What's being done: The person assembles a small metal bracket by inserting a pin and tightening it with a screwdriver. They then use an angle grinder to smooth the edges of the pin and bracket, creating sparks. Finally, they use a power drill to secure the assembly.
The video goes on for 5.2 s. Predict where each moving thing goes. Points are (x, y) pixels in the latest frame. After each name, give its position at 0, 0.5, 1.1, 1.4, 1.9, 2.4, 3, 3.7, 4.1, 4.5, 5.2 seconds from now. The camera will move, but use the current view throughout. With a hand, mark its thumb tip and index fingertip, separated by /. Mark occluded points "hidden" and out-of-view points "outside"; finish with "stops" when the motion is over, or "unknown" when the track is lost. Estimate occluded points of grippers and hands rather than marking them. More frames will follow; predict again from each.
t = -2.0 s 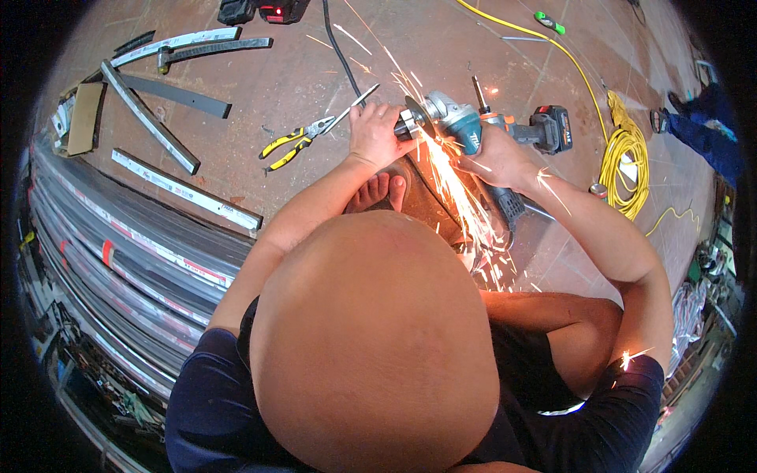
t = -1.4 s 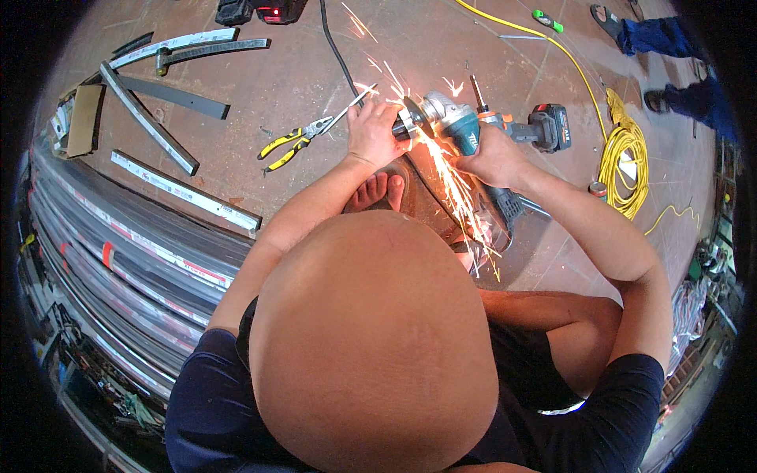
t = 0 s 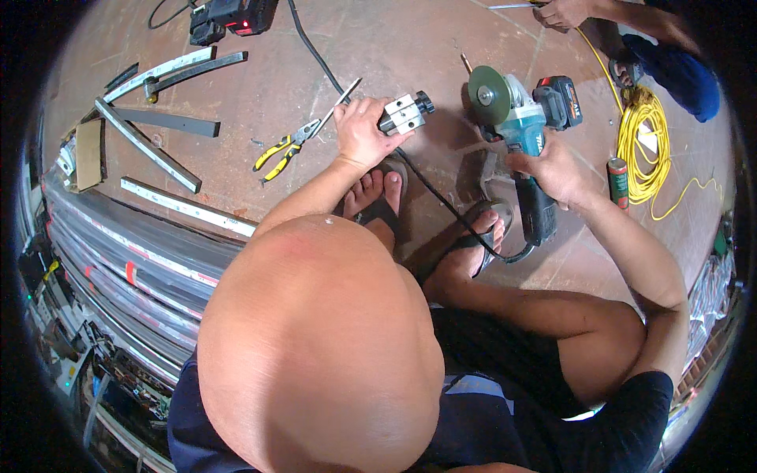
teal corded angle grinder: (524, 140) (501, 138) (501, 140) (501, 143) (468, 141) (459, 135) (458, 132) (457, 132) (460, 132) (461, 133) (572, 152)
left hand: (411, 134)/(392, 104) (402, 137)/(398, 104) (411, 133)/(394, 104) (410, 133)/(391, 104) (411, 132)/(391, 104) (415, 131)/(393, 104) (412, 131)/(391, 106) (411, 131)/(391, 108) (411, 130)/(393, 105) (410, 131)/(393, 105) (478, 218)/(480, 196)
right hand: (510, 160)/(513, 140) (490, 167)/(495, 140) (488, 171)/(493, 147) (483, 169)/(488, 151) (458, 162)/(477, 136) (454, 163)/(467, 134) (453, 150)/(465, 129) (453, 163)/(458, 128) (453, 160)/(460, 127) (451, 155)/(462, 130) (553, 132)/(542, 127)

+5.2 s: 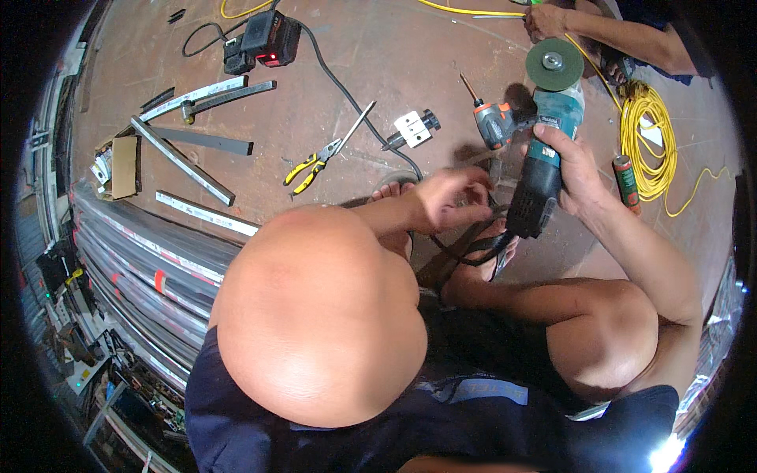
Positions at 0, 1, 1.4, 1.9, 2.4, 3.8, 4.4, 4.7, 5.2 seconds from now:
teal corded angle grinder: (551, 136) (515, 137) (444, 75) (344, 55) stops
gray and orange cordless drill: (513, 121) (513, 121) (513, 121) (519, 119) (526, 132) (490, 197) (477, 209) (484, 216) (480, 219)
short bronze screwdriver bit: (468, 88) (468, 88) (467, 89) (465, 91) (472, 98) (436, 141) (457, 149) (481, 154) (475, 170)
left hand: (484, 215)/(485, 196) (488, 222)/(465, 192) (461, 131)/(449, 116) (343, 91)/(332, 75) (338, 89)/(324, 70) (441, 148)/(465, 160) (450, 167)/(465, 177) (464, 175)/(482, 181) (464, 185)/(480, 190)
right hand: (538, 126)/(532, 126) (500, 111)/(496, 123) (425, 51)/(423, 71) (521, 147)/(493, 106) (522, 151)/(495, 113) (477, 203)/(466, 168) (478, 188)/(482, 168) (467, 154)/(458, 166) (471, 164)/(468, 175)

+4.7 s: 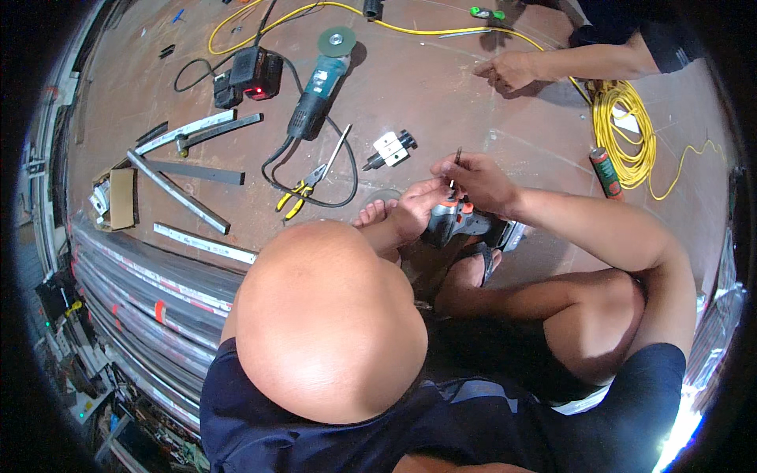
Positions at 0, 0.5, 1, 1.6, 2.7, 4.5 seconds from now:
gray and orange cordless drill: (466, 223) (461, 224) (455, 218) (454, 222) (424, 230) (449, 220)
short bronze screwdriver bit: (457, 166) (452, 180) (450, 162) (450, 162) (474, 121) (474, 121)
long silver metal rod bit: (337, 150) (337, 150) (337, 150) (337, 150) (329, 167) (414, 153)
left hand: (442, 187)/(460, 190) (442, 195)/(459, 198) (437, 187)/(452, 195) (433, 194)/(449, 190) (423, 226)/(440, 227) (430, 186)/(447, 179)
right hand: (442, 167)/(436, 179) (446, 174)/(445, 186) (443, 161)/(440, 180) (442, 160)/(434, 178) (341, 151)/(336, 146) (469, 226)/(441, 181)

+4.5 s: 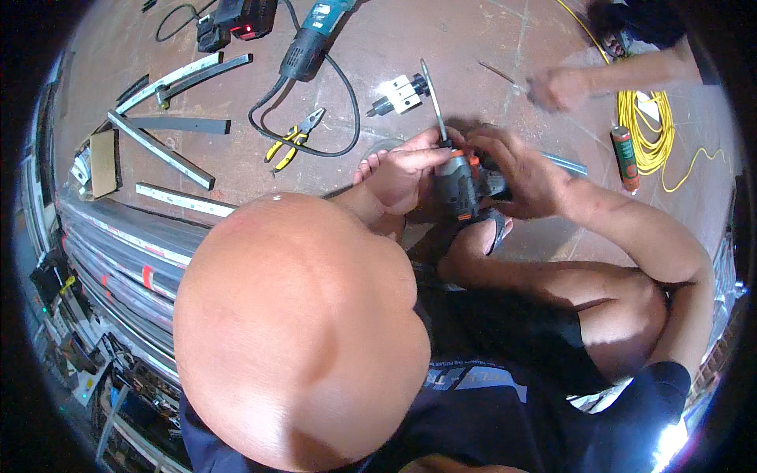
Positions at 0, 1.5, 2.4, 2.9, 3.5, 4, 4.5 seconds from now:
metal block bracket with pin and chuck: (401, 95) (444, 148) stops
gray and orange cordless drill: (475, 186) (558, 211) (539, 189) (539, 193) (537, 190) (536, 173) (530, 162)
long silver metal rod bit: (434, 101) (460, 154) (449, 150) (450, 155) (453, 157) (448, 147) (443, 139)
left hand: (448, 140)/(465, 133) (432, 161)/(452, 135) (427, 160)/(459, 142) (417, 149)/(461, 145) stops
right hand: (489, 190)/(464, 137) (541, 225)/(522, 180) (529, 196)/(498, 161) (530, 203)/(501, 167) (530, 198)/(500, 171) (522, 180)/(499, 159) (516, 166)/(492, 147)

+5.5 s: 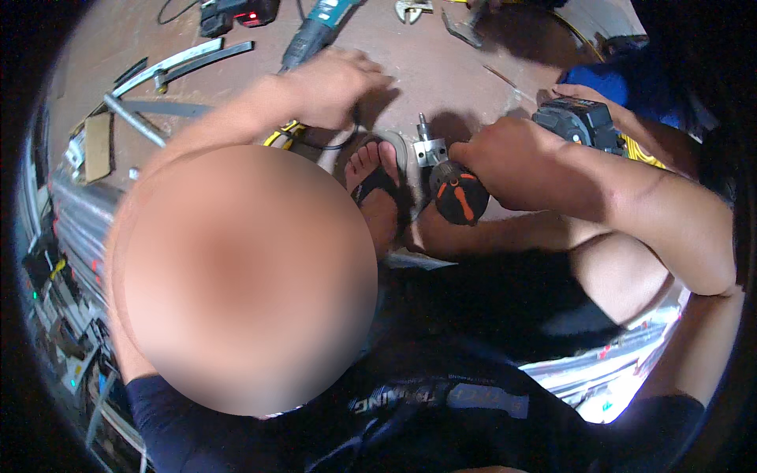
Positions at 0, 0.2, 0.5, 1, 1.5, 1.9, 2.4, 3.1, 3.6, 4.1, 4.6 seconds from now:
gray and orange cordless drill: (503, 171) (503, 169) (496, 199) (516, 196) (516, 206) (523, 192) stops
left hand: (346, 114)/(384, 83) (241, 105)/(278, 56) (315, 96)/(348, 63) (466, 248)/(499, 238) (439, 258)/(467, 257) (451, 250)/(478, 246) (442, 252)/(472, 254) (449, 241)/(475, 249) (453, 246)/(474, 254) (451, 246)/(475, 251) (453, 253)/(477, 253)
right hand: (500, 182)/(479, 167) (499, 184)/(476, 166) (478, 224)/(468, 180) (486, 219)/(471, 182) (478, 218)/(468, 189) (484, 210)/(471, 180) (478, 208)/(467, 182) (482, 207)/(466, 186) (487, 205)/(473, 183) stops

